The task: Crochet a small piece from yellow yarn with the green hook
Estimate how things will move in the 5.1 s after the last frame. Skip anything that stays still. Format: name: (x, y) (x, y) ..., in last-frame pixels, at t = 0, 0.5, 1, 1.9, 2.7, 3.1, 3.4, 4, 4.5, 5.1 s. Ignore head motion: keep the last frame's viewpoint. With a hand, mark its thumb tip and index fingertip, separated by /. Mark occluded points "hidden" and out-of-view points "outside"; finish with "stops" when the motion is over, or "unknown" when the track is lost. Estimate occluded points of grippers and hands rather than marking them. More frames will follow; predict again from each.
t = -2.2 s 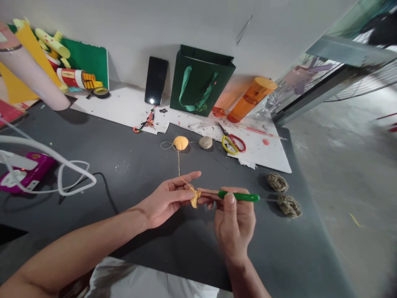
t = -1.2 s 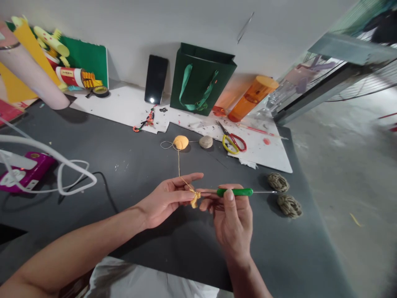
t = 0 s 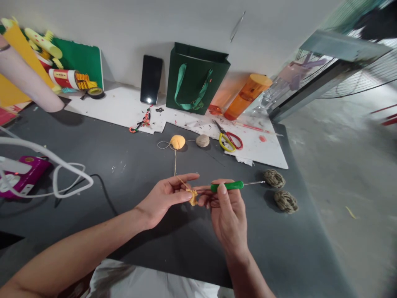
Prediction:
green crochet hook: (227, 186) (225, 186) (225, 188) (220, 210) (223, 196) (232, 193) (233, 194) (237, 197) (235, 196) (231, 193)
left hand: (197, 195)/(198, 177) (198, 197)/(200, 178) (197, 194)/(198, 175) (195, 191)/(186, 160) (193, 195)/(195, 169) (193, 194)/(197, 169) (194, 196)/(198, 172) (192, 195)/(198, 173) stops
right hand: (221, 183)/(213, 185) (212, 186)/(210, 186) (211, 186)/(210, 187) (198, 197)/(199, 197) (209, 192)/(209, 194) (219, 189)/(217, 191) (220, 191)/(218, 192) (219, 193)/(219, 195) (220, 192)/(219, 193) (219, 190)/(216, 192)

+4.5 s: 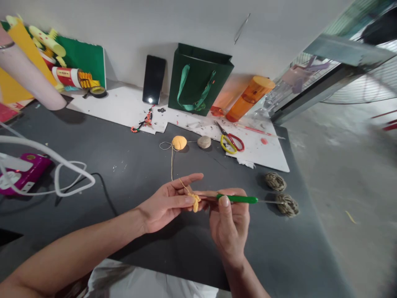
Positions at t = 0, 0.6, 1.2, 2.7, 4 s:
green crochet hook: (237, 199) (233, 196) (230, 193) (236, 206) (195, 226)
small yellow crochet piece: (196, 202) (197, 202) (196, 202) (191, 200) (186, 188)
left hand: (196, 200)/(200, 177) (197, 200)/(200, 177) (199, 198)/(200, 176) (195, 193)/(199, 179) (184, 183)/(189, 173)
right hand: (222, 194)/(220, 195) (221, 192)/(218, 194) (218, 190)/(215, 192) (217, 200)/(214, 200) (193, 214)/(177, 208)

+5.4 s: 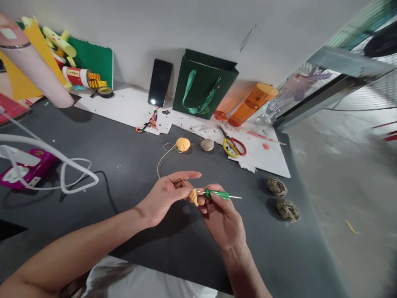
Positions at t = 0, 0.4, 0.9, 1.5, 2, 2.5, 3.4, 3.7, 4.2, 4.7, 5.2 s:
green crochet hook: (217, 195) (224, 191) (222, 193) (216, 198) (216, 203) (224, 200) (217, 220) (224, 204) (234, 194) (239, 193) (244, 201)
small yellow crochet piece: (194, 196) (194, 195) (195, 196) (199, 205) (198, 206) (205, 203) (199, 204) (204, 204) (203, 205) (201, 204) (199, 203)
left hand: (196, 190)/(199, 176) (196, 187)/(199, 176) (197, 189)/(201, 177) (201, 193)/(205, 180) (204, 198)/(206, 180) (204, 204)/(182, 157) (203, 197)/(184, 158) (204, 202)/(190, 163) (204, 204)/(194, 165) stops
right hand: (211, 193)/(209, 189) (216, 189)/(216, 186) (214, 192)/(211, 186) (203, 196)/(200, 198) (200, 198)/(200, 196) (209, 196)/(208, 195) (198, 202)/(199, 199) (209, 197)/(210, 198) (225, 192)/(219, 192) (228, 193)/(222, 193) (226, 197)/(220, 198)

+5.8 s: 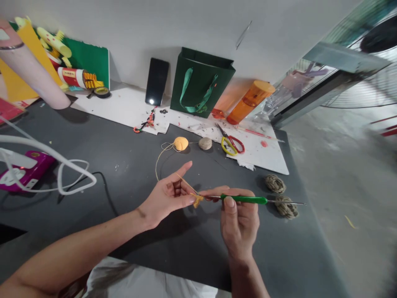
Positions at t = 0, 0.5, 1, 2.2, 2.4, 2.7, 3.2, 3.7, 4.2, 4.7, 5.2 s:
green crochet hook: (244, 199) (242, 200) (241, 201) (226, 193) (212, 193) (215, 194) (223, 199) (223, 210) (217, 224) (222, 216) (241, 203)
small yellow crochet piece: (197, 201) (197, 201) (197, 201) (191, 202) (192, 203) (194, 202) (197, 199) (194, 197) (192, 193) (197, 201) (197, 200)
left hand: (200, 199)/(191, 163) (200, 199)/(191, 164) (199, 198)/(192, 164) (197, 193)/(198, 178) (198, 195)/(199, 181) (198, 196)/(200, 180) (197, 195)/(193, 166) (190, 191)/(193, 163) (197, 193)/(190, 158) (199, 197)/(195, 170) (197, 197)/(194, 168)
right hand: (225, 196)/(223, 196) (224, 196)/(218, 195) (223, 196)/(217, 196) (210, 190)/(206, 191) (200, 192)/(197, 195) (203, 193)/(198, 197) (206, 194)/(199, 190) (204, 200)/(199, 195) (199, 206)/(196, 201) (205, 205)/(204, 204) (224, 199)/(220, 197)

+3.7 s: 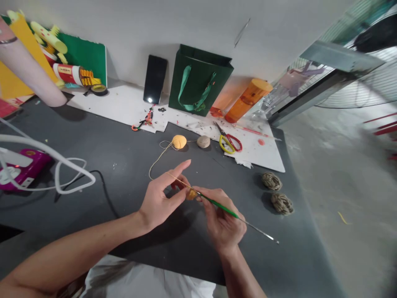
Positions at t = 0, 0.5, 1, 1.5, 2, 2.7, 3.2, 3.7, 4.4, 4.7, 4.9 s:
green crochet hook: (220, 207) (215, 221) (219, 213) (238, 200) (226, 198) (230, 201) (233, 190) (227, 198) (215, 220) (222, 205) (230, 200)
left hand: (188, 189)/(191, 161) (195, 190)/(189, 156) (197, 194)/(194, 168) (195, 194)/(192, 166) (200, 198)/(200, 170) (199, 193)/(197, 169) (197, 193)/(201, 176) (199, 194)/(199, 173) (198, 193)/(196, 171) stops
right hand: (202, 198)/(197, 193) (198, 203)/(194, 198) (203, 203)/(202, 201) (221, 196)/(218, 194) (211, 195)/(208, 195) (213, 195)/(208, 193) (225, 188)/(218, 189) (211, 194)/(209, 193) (196, 202)/(196, 197) (204, 198)/(205, 197) (212, 195)/(211, 194)

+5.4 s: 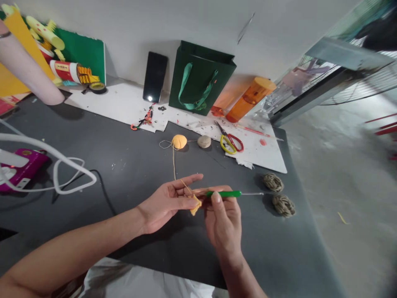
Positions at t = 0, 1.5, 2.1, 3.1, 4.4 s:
green crochet hook: (223, 194) (220, 195) (214, 191) (212, 192) (217, 194)
left hand: (200, 202)/(202, 177) (202, 196)/(202, 183) (201, 195)/(202, 186) (200, 195)/(200, 186) (200, 199)/(198, 173)
right hand: (214, 191)/(209, 192) (207, 191)/(206, 191) (202, 188)/(198, 189) (198, 188)/(195, 190) (203, 190)/(199, 190)

